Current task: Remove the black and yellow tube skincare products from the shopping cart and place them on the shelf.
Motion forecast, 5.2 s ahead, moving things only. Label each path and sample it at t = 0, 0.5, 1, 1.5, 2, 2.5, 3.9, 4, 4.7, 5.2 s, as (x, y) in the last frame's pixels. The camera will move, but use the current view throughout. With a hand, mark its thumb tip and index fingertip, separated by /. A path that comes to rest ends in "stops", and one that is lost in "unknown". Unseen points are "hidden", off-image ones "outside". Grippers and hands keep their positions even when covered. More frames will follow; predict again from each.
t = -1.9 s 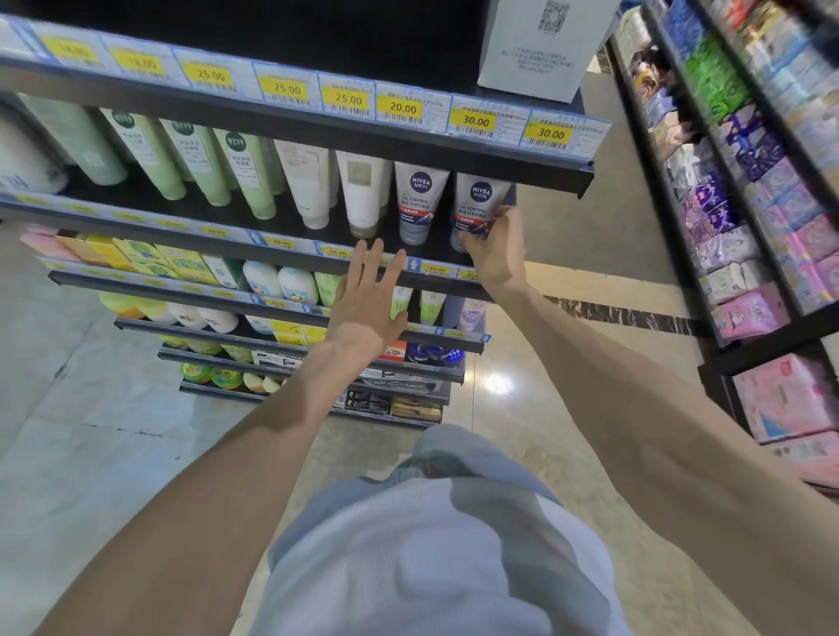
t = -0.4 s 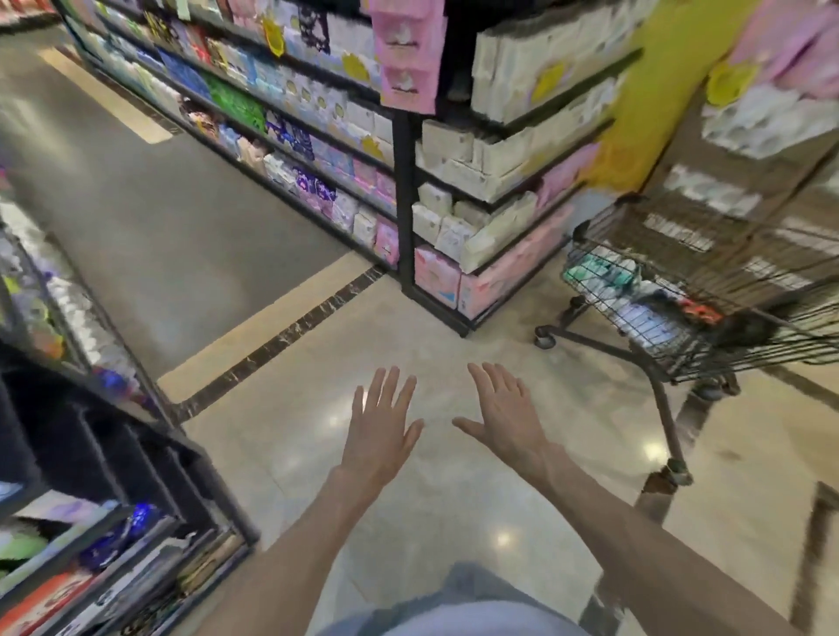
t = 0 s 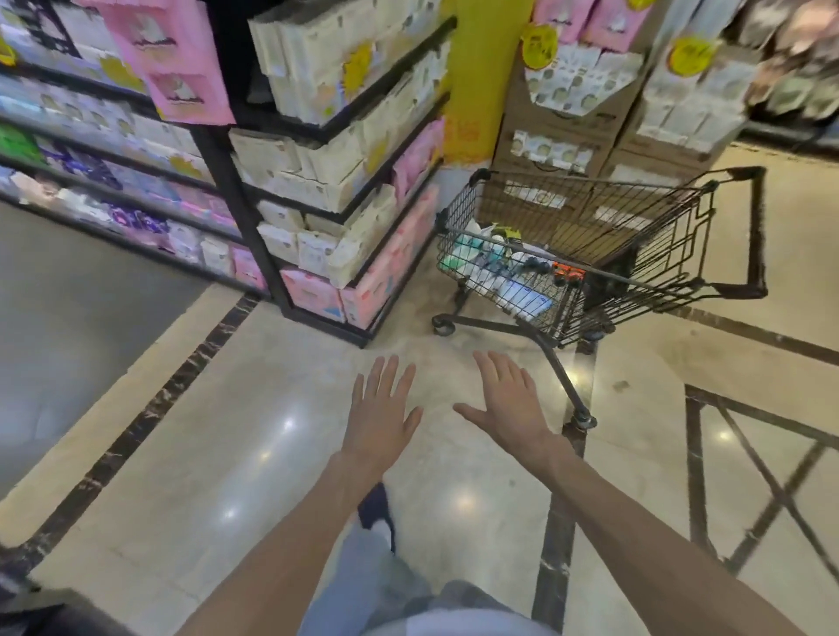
black and yellow tube: hidden hidden (480, 231) (480, 231) (480, 231) (477, 231) (478, 226) (482, 220) (458, 184) (370, 260)
black and yellow tube: hidden (497, 236) (497, 236) (497, 236) (497, 236) (497, 236) (516, 229) (521, 222) (491, 180) (393, 227)
left hand: (421, 402)/(409, 367) (470, 273)/(470, 246) (511, 212)/(510, 196) (515, 206)/(509, 197) (490, 227)/(480, 218) (482, 236)/(472, 227) (485, 227)/(472, 216) (489, 222)/(475, 211) (475, 185)/(454, 177) (398, 256)/(367, 260)
right hand: (455, 404)/(479, 354) (496, 283)/(525, 258) (535, 217)/(560, 202) (546, 213)/(562, 205) (523, 248)/(539, 242) (515, 251)/(530, 249) (509, 230)/(524, 229) (513, 223)/(529, 222) (494, 190)/(497, 183) (415, 243)/(401, 222)

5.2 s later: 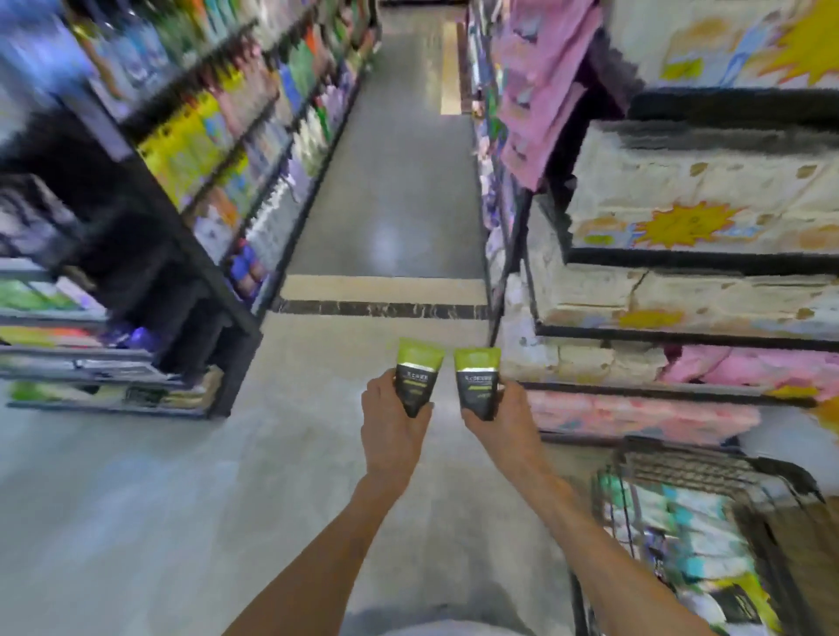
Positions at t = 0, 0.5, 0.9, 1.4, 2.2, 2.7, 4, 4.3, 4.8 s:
black and yellow tube: (417, 378) (31, 406) outside outside outside outside outside outside outside
black and yellow tube: (477, 382) (136, 366) outside outside outside outside outside outside outside
left hand: (429, 402)/(400, 373) (96, 418)/(38, 406) outside outside outside outside outside outside outside
right hand: (462, 414)/(489, 386) (130, 404)/(153, 360) outside outside outside outside outside outside outside

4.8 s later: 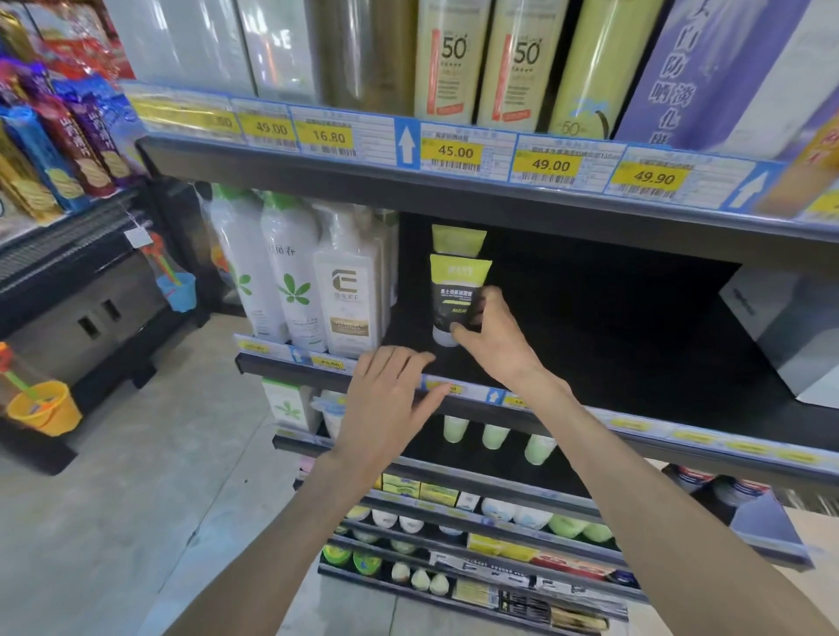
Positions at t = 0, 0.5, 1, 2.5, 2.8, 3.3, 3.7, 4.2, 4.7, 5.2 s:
left hand: (441, 379)/(425, 360) (438, 383)/(422, 367) (482, 411)/(470, 368) outside outside outside outside outside outside outside
right hand: (452, 327)/(468, 296) (447, 324)/(463, 293) (535, 379)/(556, 331) unknown

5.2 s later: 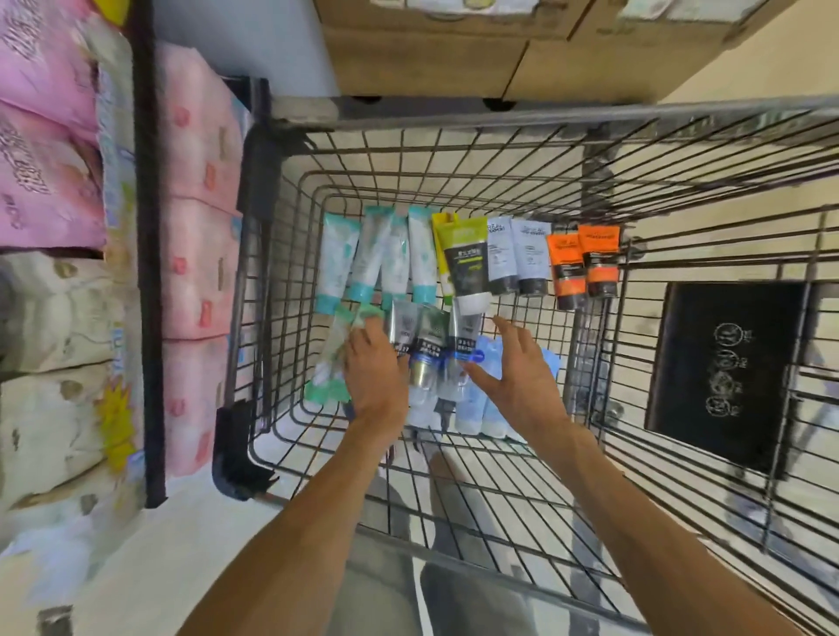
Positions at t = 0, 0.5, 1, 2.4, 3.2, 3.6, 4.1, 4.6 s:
black and yellow tube: (467, 264) (467, 264) (465, 255) (411, 475) hidden hidden hidden hidden
silver tube: (400, 329) (361, 307) (353, 324) (177, 437) outside outside outside outside
left hand: (407, 362)/(382, 330) (365, 331)/(348, 303) (355, 363)/(339, 318) (189, 635)/outside unknown
right hand: (468, 364)/(496, 320) (469, 354)/(495, 313) (452, 289)/(492, 257) (360, 617)/(450, 491) unknown

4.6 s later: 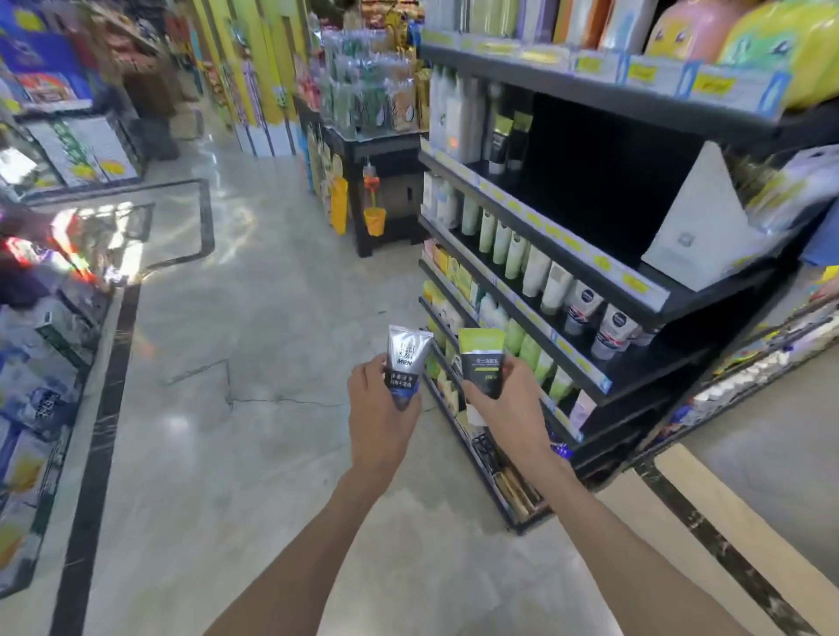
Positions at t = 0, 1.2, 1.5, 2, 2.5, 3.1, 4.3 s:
black and yellow tube: (481, 365) (467, 141) (478, 127) (479, 144) (479, 144) (461, 125) (461, 125)
silver tube: (405, 365) (421, 179) (427, 170) (432, 165) (435, 164) (451, 153) (531, 156)
left hand: (417, 396)/(390, 360) (422, 201)/(414, 178) (429, 192)/(422, 168) (432, 187)/(429, 163) (435, 186)/(433, 161) (451, 177)/(452, 152) (456, 183)/(464, 166)
right hand: (462, 382)/(493, 366) (453, 151)/(480, 149) (465, 136)/(491, 132) (466, 156)/(495, 151) (475, 159)/(491, 152) (457, 155)/(462, 153) (515, 179)/(532, 169)

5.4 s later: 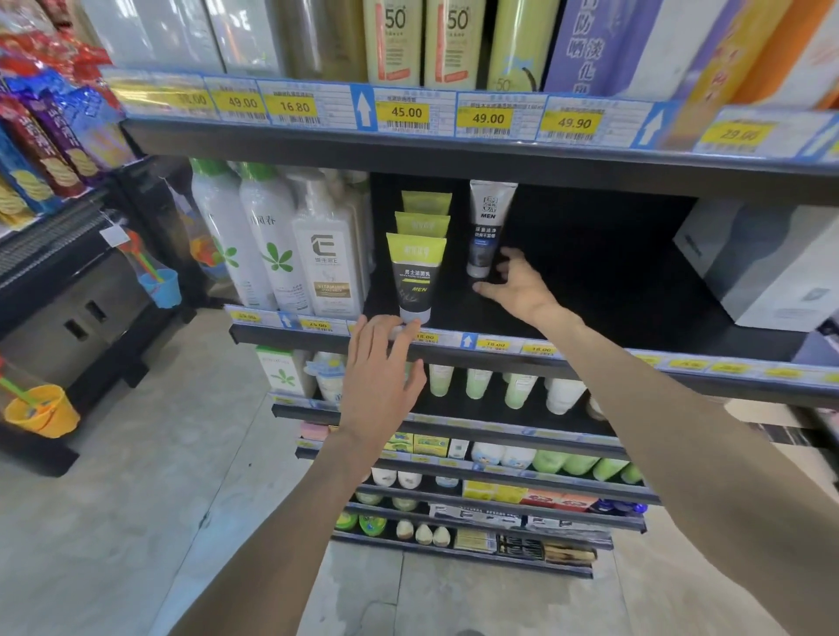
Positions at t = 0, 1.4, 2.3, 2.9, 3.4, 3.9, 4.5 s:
left hand: (413, 358)/(409, 325) outside outside outside outside outside outside
right hand: (474, 289)/(502, 253) outside outside outside outside outside outside

